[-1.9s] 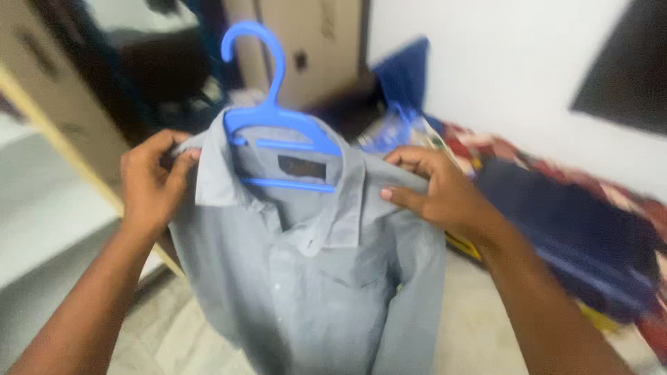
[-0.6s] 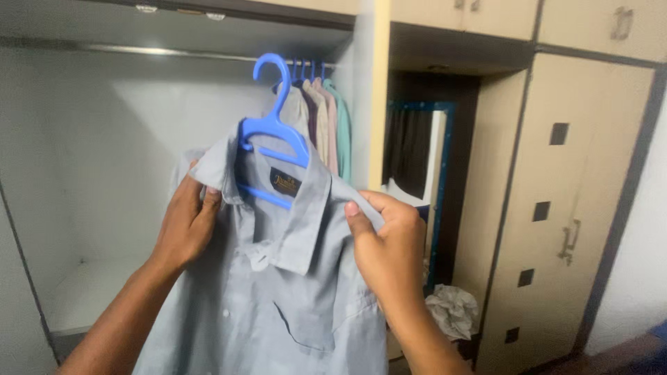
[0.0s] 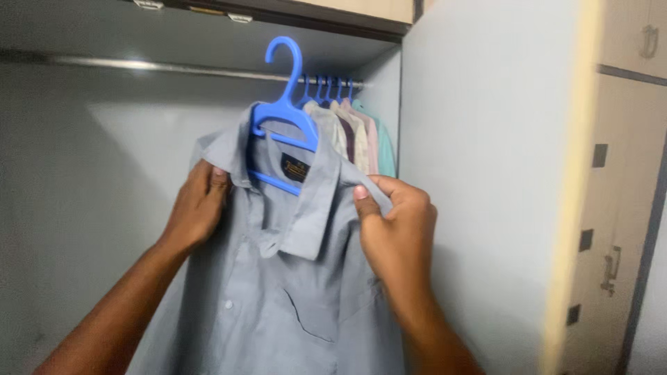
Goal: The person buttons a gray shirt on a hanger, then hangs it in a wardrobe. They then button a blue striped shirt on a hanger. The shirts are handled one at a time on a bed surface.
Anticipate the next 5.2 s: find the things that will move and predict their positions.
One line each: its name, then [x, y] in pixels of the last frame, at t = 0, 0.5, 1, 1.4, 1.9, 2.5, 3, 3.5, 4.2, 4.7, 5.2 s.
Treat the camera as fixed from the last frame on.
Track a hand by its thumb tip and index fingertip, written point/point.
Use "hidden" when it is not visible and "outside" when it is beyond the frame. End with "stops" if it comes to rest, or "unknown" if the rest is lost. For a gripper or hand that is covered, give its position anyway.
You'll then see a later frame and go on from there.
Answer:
gray shirt on blue hanger: [276, 255] [318, 248] [314, 239] [310, 231] [330, 216] [340, 217] [331, 203] [285, 187] [285, 187] hidden hidden
left hand: [223, 163]/[226, 174] [255, 156]/[270, 153] [264, 151]/[271, 140] [269, 139]/[285, 140] [297, 137]/[309, 149] [297, 137]/[309, 136] [315, 146]/[321, 150] [329, 158]/[333, 149] [232, 153]/[248, 135] [166, 159]/[209, 141] [233, 225]/[282, 202]
right hand: [357, 188]/[364, 179] [378, 173]/[383, 165] [351, 150]/[355, 152] [335, 125]/[350, 120] [343, 119]/[353, 117] [373, 123]/[397, 138] [373, 104]/[400, 126] [352, 135]/[371, 144] [231, 146]/[261, 133] [168, 185]/[212, 180] [189, 303]/[246, 310]

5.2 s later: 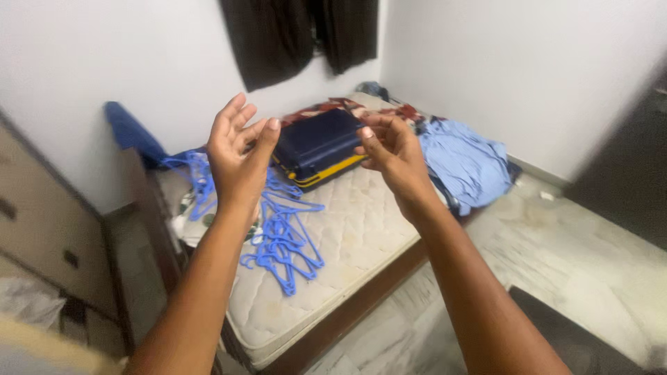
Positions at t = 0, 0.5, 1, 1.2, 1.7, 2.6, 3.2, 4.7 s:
blue striped shirt: [466, 165] [466, 165] [466, 165] [466, 165] [466, 165] [466, 165] [466, 165] [446, 127]
left hand: [275, 121]/[243, 96] [336, 95]/[307, 74] [361, 65]/[335, 53] [370, 64]/[345, 55] [362, 65]/[334, 57] [362, 126]/[340, 123] [398, 117]/[381, 111] [392, 109]/[392, 109]
right hand: [364, 132]/[365, 122] [388, 104]/[389, 101] [398, 79]/[397, 76] [399, 75]/[397, 75] [389, 70]/[387, 68] [391, 109]/[389, 103] [422, 115]/[422, 111] [408, 121]/[410, 117]

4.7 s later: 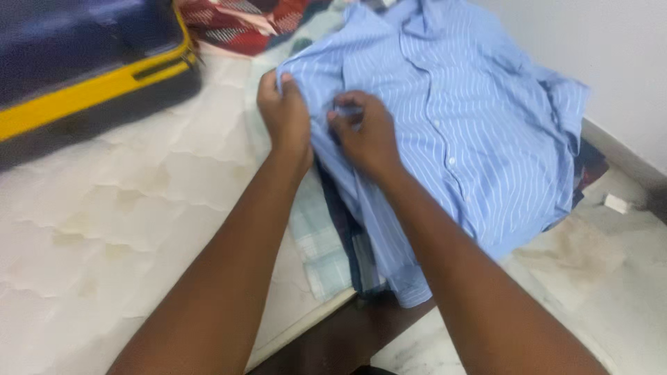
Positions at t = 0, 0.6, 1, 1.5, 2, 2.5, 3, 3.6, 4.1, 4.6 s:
blue striped shirt: [443, 135] outside outside [200, 360] [214, 335] outside hidden hidden outside [95, 340]
left hand: [287, 74]/[293, 72] outside outside [9, 342]/[21, 341] [172, 250]/[157, 259] [50, 253]/[55, 241] unknown
right hand: [333, 117]/[342, 101] [266, 111]/[269, 80] [233, 211]/[234, 203] [284, 184]/[271, 168] [283, 206]/[261, 161] [193, 195]/[206, 171] outside outside [186, 211]/[175, 192] [165, 274]/[166, 266]

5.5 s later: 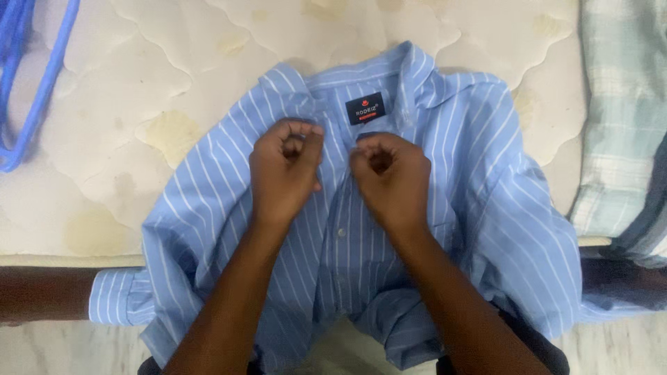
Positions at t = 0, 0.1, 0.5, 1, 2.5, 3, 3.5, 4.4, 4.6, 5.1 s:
blue striped shirt: [349, 219] [346, 218] [346, 217] [346, 215] [350, 210] [351, 215] [354, 204] [359, 207] stops
left hand: [319, 132]/[321, 132] [323, 138]/[324, 137] [351, 163]/[344, 175] [342, 162]/[343, 170] [324, 145]/[329, 148] [317, 139]/[320, 143] [349, 197]/[340, 203] [353, 189]/[354, 192] [349, 189]/[351, 189] [345, 187]/[349, 192]
right hand: [356, 155]/[356, 151] [359, 153]/[359, 149] [360, 155]/[362, 148] [356, 169]/[368, 143] [363, 155]/[372, 145] [327, 210]/[343, 210] [354, 200]/[353, 182] [370, 183]/[392, 156] [370, 186]/[392, 159] [365, 187]/[389, 161]

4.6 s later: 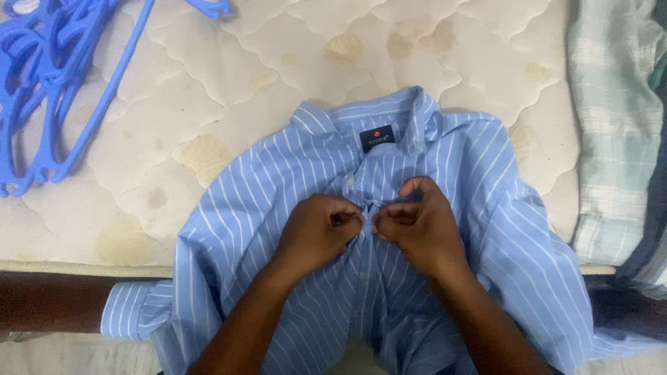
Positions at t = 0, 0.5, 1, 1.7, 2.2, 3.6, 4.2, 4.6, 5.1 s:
blue striped shirt: [370, 240] [368, 240] [368, 236] [365, 241] [370, 234] [368, 177] [373, 186] stops
left hand: [361, 222]/[362, 222] [356, 220]/[360, 225] [360, 222]/[367, 223] [306, 167]/[277, 156] [248, 159]/[240, 171] [343, 166]/[341, 158] [363, 181]/[362, 177] [370, 185]/[364, 177] [366, 182]/[363, 180]
right hand: [380, 219]/[400, 195] [375, 220]/[397, 197] [374, 219]/[399, 195] [418, 184]/[464, 147] [472, 152]/[488, 152] [361, 181]/[382, 176] [385, 181]/[400, 162] [384, 181]/[405, 159] [383, 176]/[408, 157]

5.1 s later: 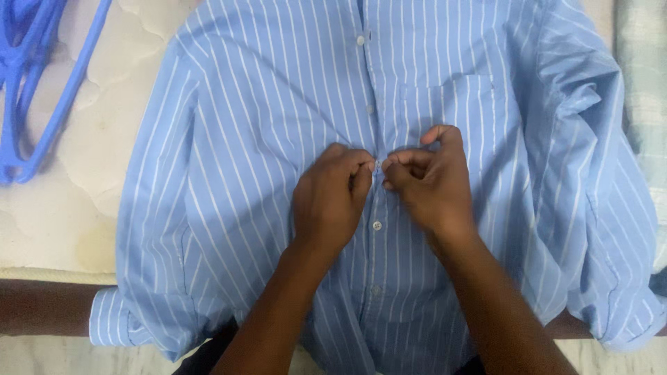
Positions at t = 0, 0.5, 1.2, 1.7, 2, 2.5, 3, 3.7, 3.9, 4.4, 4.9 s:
blue striped shirt: [377, 165] [379, 161] [369, 166] [377, 173] [375, 178] [373, 181] [374, 180] [376, 182] [380, 185] [381, 178] [383, 175]
left hand: [370, 165]/[367, 163] [369, 163]/[367, 159] [351, 177]/[352, 182] [364, 199]/[360, 216] [365, 202]/[361, 216] [370, 230]/[365, 228] [375, 239]/[373, 234] [372, 237]/[371, 236] [373, 238]/[375, 234] [349, 196]/[352, 194] [362, 192]/[344, 179]
right hand: [390, 159]/[420, 137] [394, 156]/[422, 141] [384, 206]/[388, 196] [364, 237]/[383, 226] [374, 237]/[382, 224] [385, 229]/[406, 209] [397, 230]/[425, 204] [396, 221]/[425, 207] [392, 219]/[424, 206] [429, 190]/[460, 181] [411, 189]/[424, 182]

